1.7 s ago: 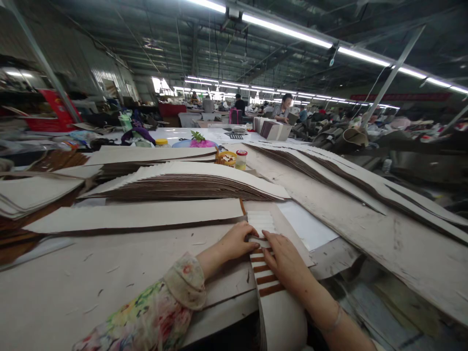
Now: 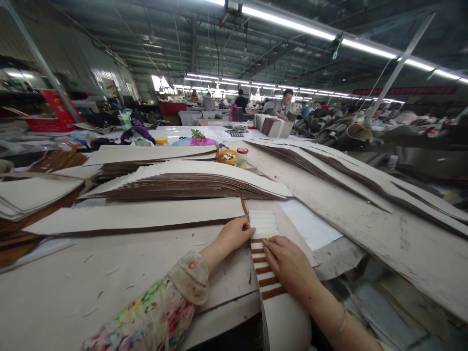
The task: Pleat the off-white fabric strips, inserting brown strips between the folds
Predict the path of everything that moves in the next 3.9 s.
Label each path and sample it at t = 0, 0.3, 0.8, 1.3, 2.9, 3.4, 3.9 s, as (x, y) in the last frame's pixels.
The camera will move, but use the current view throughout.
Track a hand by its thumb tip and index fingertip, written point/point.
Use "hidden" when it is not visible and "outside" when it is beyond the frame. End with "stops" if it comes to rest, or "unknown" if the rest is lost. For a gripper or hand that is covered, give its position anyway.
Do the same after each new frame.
left hand: (254, 230)/(248, 234) (260, 233)/(257, 237) (267, 233)/(280, 221) (271, 233)/(276, 233) (260, 236)/(264, 237) (252, 237)/(255, 233) (250, 239)/(257, 238)
right hand: (267, 249)/(262, 247) (269, 248)/(262, 247) (269, 248)/(264, 250) (270, 248)/(266, 250) (269, 244)/(263, 227) (269, 244)/(260, 229) (268, 244)/(258, 232)

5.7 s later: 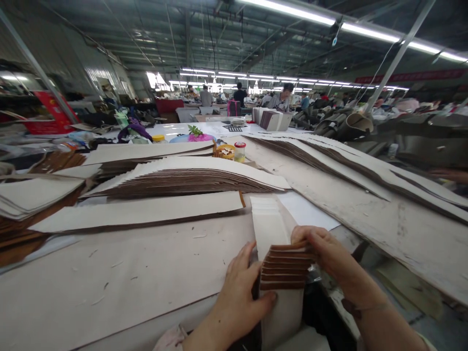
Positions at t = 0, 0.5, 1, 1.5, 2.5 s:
stack of off-white strips with folded brown ends: (282, 307) (281, 310) (255, 285) (246, 271) (241, 234)
stack of plain off-white strips: (269, 226) (282, 230) (385, 202) (344, 237) (349, 245)
left hand: (268, 299)/(270, 259) (266, 303)/(278, 277) (223, 248)/(224, 229) (220, 233)/(222, 220) (104, 283)/(140, 230)
right hand: (304, 226)/(294, 240) (294, 260)/(283, 252) (412, 151)/(394, 150) (307, 203)/(308, 199) (353, 192)/(339, 174)

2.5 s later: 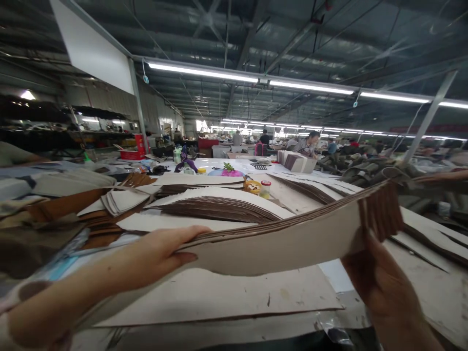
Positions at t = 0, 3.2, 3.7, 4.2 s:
stack of off-white strips with folded brown ends: (271, 249) (259, 289) (225, 300) (228, 261)
left hand: (192, 257)/(210, 231) (233, 266)/(245, 266) (188, 246)/(199, 252) (158, 260)/(161, 259)

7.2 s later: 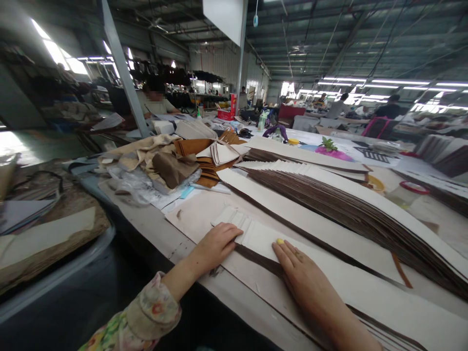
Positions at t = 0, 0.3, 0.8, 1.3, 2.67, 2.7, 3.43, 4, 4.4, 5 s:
left hand: (234, 242)/(244, 235) (239, 244)/(245, 235) (240, 249)/(244, 236) (234, 241)/(235, 234) (228, 241)/(234, 243) (227, 240)/(233, 242) (237, 235)/(238, 242) (233, 246)/(233, 243) (227, 239)/(228, 226) (230, 232)/(226, 229)
right hand: (293, 265)/(274, 247) (296, 266)/(278, 247) (297, 267)/(276, 248) (298, 268)/(276, 248) (289, 262)/(268, 244) (289, 262)/(268, 244) (269, 263)/(267, 243) (292, 264)/(267, 244) (297, 267)/(270, 246) (274, 262)/(268, 243)

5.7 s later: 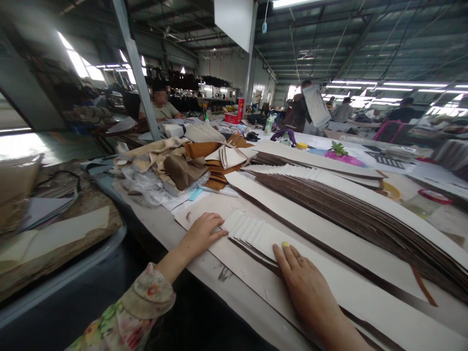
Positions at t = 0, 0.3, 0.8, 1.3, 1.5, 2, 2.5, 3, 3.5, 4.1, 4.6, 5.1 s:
stack of off-white strips with folded brown ends: (355, 296) (352, 294) (350, 293) (354, 296) (353, 293) (358, 297) (359, 298) (361, 299) (363, 296) (366, 298) (365, 302) (368, 305)
left hand: (226, 232)/(225, 225) (226, 232)/(226, 225) (225, 229)/(228, 219) (232, 224)/(231, 228) (226, 227)/(231, 220) (221, 225)/(228, 212) (230, 226)/(230, 223) (241, 234)/(244, 225) (266, 265)/(267, 254) (265, 262)/(269, 255) (239, 229)/(244, 227) (231, 219)/(232, 223)
right hand: (299, 269)/(276, 249) (291, 262)/(271, 244) (285, 260)/(270, 243) (270, 259)/(267, 241) (285, 262)/(266, 241) (297, 268)/(273, 247) (294, 264)/(270, 244) (279, 267)/(270, 245) (291, 242)/(290, 230) (289, 245)/(287, 233) (281, 274)/(277, 254) (282, 273)/(277, 253)

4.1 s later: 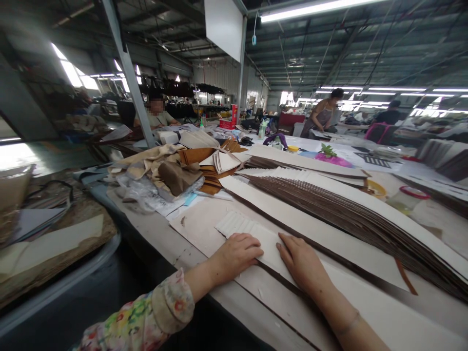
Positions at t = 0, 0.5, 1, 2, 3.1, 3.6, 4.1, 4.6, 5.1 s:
stack of off-white strips with folded brown ends: (351, 291) (350, 295) (354, 298) (355, 303) (374, 309) (342, 288) (357, 228) (320, 228) (324, 230)
left hand: (258, 262)/(262, 256) (233, 231)/(237, 230) (226, 222)/(226, 226) (226, 222)/(223, 222) (264, 248)/(275, 246) (262, 245)/(276, 244) (278, 194)/(292, 189) (264, 210)/(277, 204) (265, 210)/(277, 204)
right hand: (281, 245)/(279, 234) (273, 273)/(269, 254) (274, 272)/(270, 253) (277, 271)/(269, 251) (308, 285)/(286, 254) outside/(406, 315) (432, 281)/(427, 244) (379, 280)/(362, 251) (381, 275)/(365, 246)

